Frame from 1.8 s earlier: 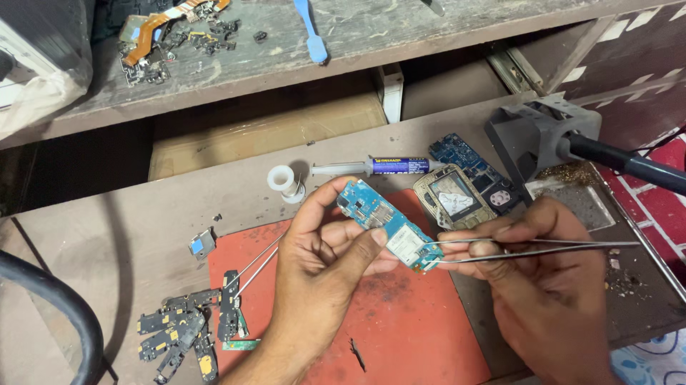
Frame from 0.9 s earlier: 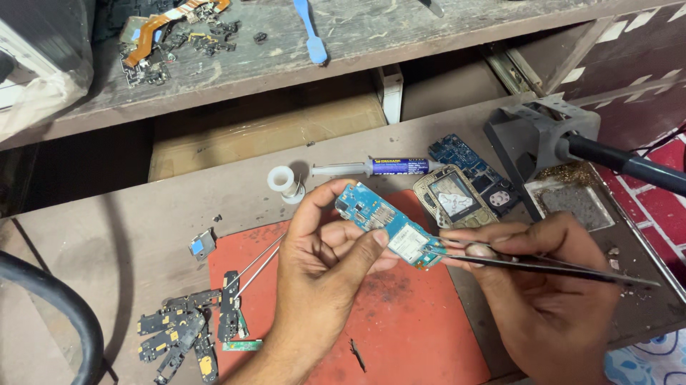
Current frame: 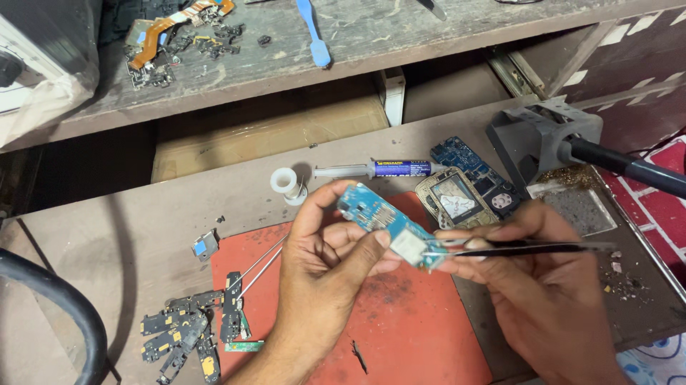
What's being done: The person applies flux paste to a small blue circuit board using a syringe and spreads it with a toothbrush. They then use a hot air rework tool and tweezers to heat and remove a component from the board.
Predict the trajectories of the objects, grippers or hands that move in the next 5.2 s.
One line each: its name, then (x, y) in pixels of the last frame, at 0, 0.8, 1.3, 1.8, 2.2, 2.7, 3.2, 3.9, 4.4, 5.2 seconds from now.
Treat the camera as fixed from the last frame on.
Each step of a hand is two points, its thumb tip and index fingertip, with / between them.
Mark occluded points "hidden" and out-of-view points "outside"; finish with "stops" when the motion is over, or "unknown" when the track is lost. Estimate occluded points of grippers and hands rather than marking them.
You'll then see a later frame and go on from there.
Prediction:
dark metal tweezers: (520, 248) (535, 259) (435, 265) (424, 265) (416, 273) (471, 263) (536, 213) (526, 230) (459, 275) (448, 260)
metal shield cover with white label: (408, 246) (408, 236) (404, 241) (406, 244) (402, 253) (422, 236) (466, 189) (471, 203) (476, 200) (476, 200)
left hand: (377, 236)/(354, 182) (377, 235)/(349, 185) (379, 235)/(357, 182) (387, 241)/(367, 190) (385, 243)/(368, 196) (382, 239)/(361, 189) (375, 235)/(353, 183) (378, 234)/(355, 182) (375, 233)/(348, 189) (369, 245)/(350, 189)
right hand: (482, 254)/(494, 238) (498, 252)/(476, 231) (452, 253)/(400, 220) (448, 249)/(416, 225) (444, 261)/(422, 233) (473, 260)/(435, 215) (502, 202)/(492, 184) (514, 226)/(496, 198) (405, 280)/(426, 221) (427, 262)/(422, 207)

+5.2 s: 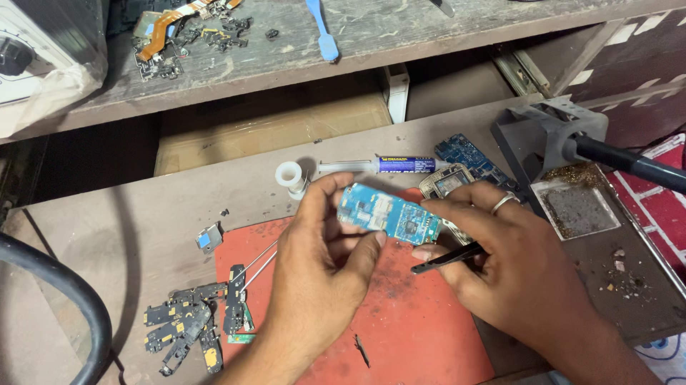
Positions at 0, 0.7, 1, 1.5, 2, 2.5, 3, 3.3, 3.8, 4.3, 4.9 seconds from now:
small blue circuit board: (389, 215) (365, 238) (363, 238) (377, 240) stops
dark metal tweezers: (456, 256) (440, 267) (464, 258) (474, 206) (468, 227) (447, 207) (454, 243) stops
blue toothbrush: (322, 25) (322, 25) (322, 25) (322, 25) (322, 25) (322, 25) (351, 8) (485, 107) (563, 89) (558, 127) (477, 227)
flux paste syringe: (381, 165) (381, 165) (381, 165) (381, 165) (381, 165) (381, 165) (381, 165) (381, 165) (397, 163) (394, 143) (412, 169)
left hand: (377, 239)/(358, 183) (343, 267)/(336, 212) (341, 268)/(334, 212) (310, 203)/(300, 163) (359, 202)/(355, 163) (366, 134)/(373, 77) (351, 92)/(367, 43) (398, 172)/(445, 116) (368, 172)/(392, 140) (376, 175)/(390, 132) (379, 194)/(322, 95)
right hand: (434, 257)/(431, 202) (448, 263)/(422, 230) (465, 253)/(444, 224) (472, 216)/(470, 196) (459, 234)/(473, 221) (453, 230)/(471, 207) (468, 208)/(489, 178) (472, 155)/(504, 86) (556, 126)/(559, 102) (556, 173)/(550, 156) (469, 224)/(458, 176)

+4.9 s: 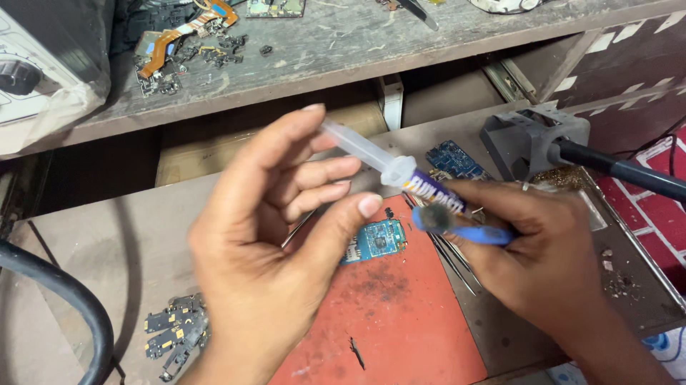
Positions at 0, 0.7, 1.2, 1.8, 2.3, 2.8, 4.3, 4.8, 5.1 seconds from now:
blue toothbrush: (469, 230) (429, 241) (455, 200) (437, 211) stops
flux paste syringe: (405, 175) (373, 181) (346, 183) (328, 190) (332, 190) (332, 190) (323, 186) stops
left hand: (369, 199)/(312, 109) (385, 190)/(289, 109) (353, 190)/(267, 115) (336, 194)/(259, 128) (340, 197)/(268, 130) (340, 195)/(271, 130) (330, 190)/(256, 125) (334, 188)/(263, 120) (335, 186)/(264, 119)
right hand: (461, 227)/(449, 181) (413, 233)/(416, 199) (449, 220)/(452, 171) (474, 232)/(469, 208) stops

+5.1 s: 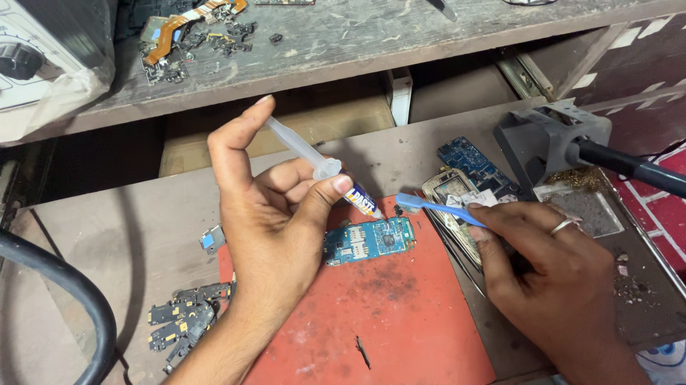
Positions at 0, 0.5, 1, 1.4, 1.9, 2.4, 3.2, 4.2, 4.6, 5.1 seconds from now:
flux paste syringe: (331, 173) (325, 179) (335, 185) (344, 193) (341, 194) (347, 191) (335, 182) (340, 181) (342, 183) (356, 188)
left hand: (342, 178)/(270, 105) (334, 186)/(262, 115) (345, 191)/(276, 117) (352, 200)/(287, 122) (348, 202)/(283, 122) (354, 199)/(290, 120) (342, 193)/(276, 112) (346, 189)/(282, 112) (349, 190)/(285, 114) (363, 196)/(301, 119)

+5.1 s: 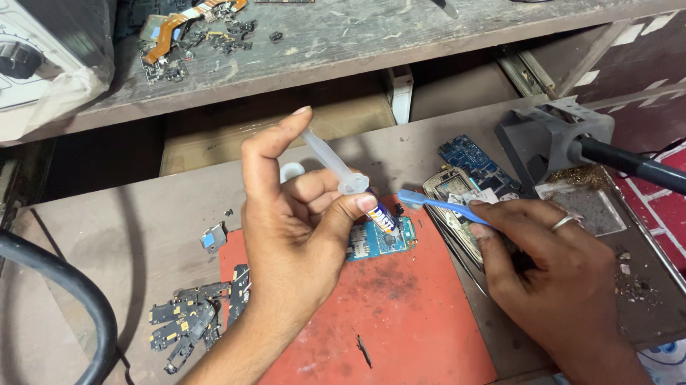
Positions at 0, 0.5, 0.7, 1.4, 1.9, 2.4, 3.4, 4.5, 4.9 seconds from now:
blue toothbrush: (449, 206) (449, 206) (450, 207) (450, 207) (450, 207) (450, 206) (486, 194) (488, 198) (494, 195)
flux paste syringe: (357, 187) (351, 188) (337, 190) (336, 180) (343, 178) (336, 175) (327, 126) (370, 196) (387, 186)
left hand: (364, 195)/(302, 119) (356, 198)/(295, 120) (343, 198)/(277, 120) (341, 189)/(275, 113) (351, 187)/(283, 117) (344, 182)/(270, 116) (328, 133)/(246, 89) (349, 210)/(358, 186) (354, 204)/(376, 177)
right hand: (484, 228)/(482, 201) (483, 230)/(481, 203) (483, 229)/(482, 204) (485, 231)/(483, 204) (484, 232)/(482, 203) (485, 232)/(484, 204) (506, 215)/(514, 186) (507, 215)/(519, 192) (509, 212)/(522, 185)

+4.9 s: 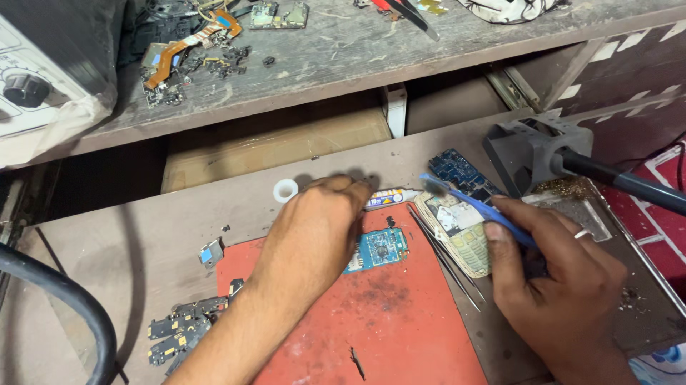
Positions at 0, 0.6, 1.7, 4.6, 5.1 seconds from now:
flux paste syringe: (377, 199) (383, 199) (389, 200) (371, 234) (371, 234)
left hand: (346, 218)/(366, 191) (366, 215)/(371, 180) (378, 225)/(385, 210) outside outside
right hand: (493, 222)/(504, 195) (494, 223)/(503, 200) (483, 230)/(495, 214) unknown

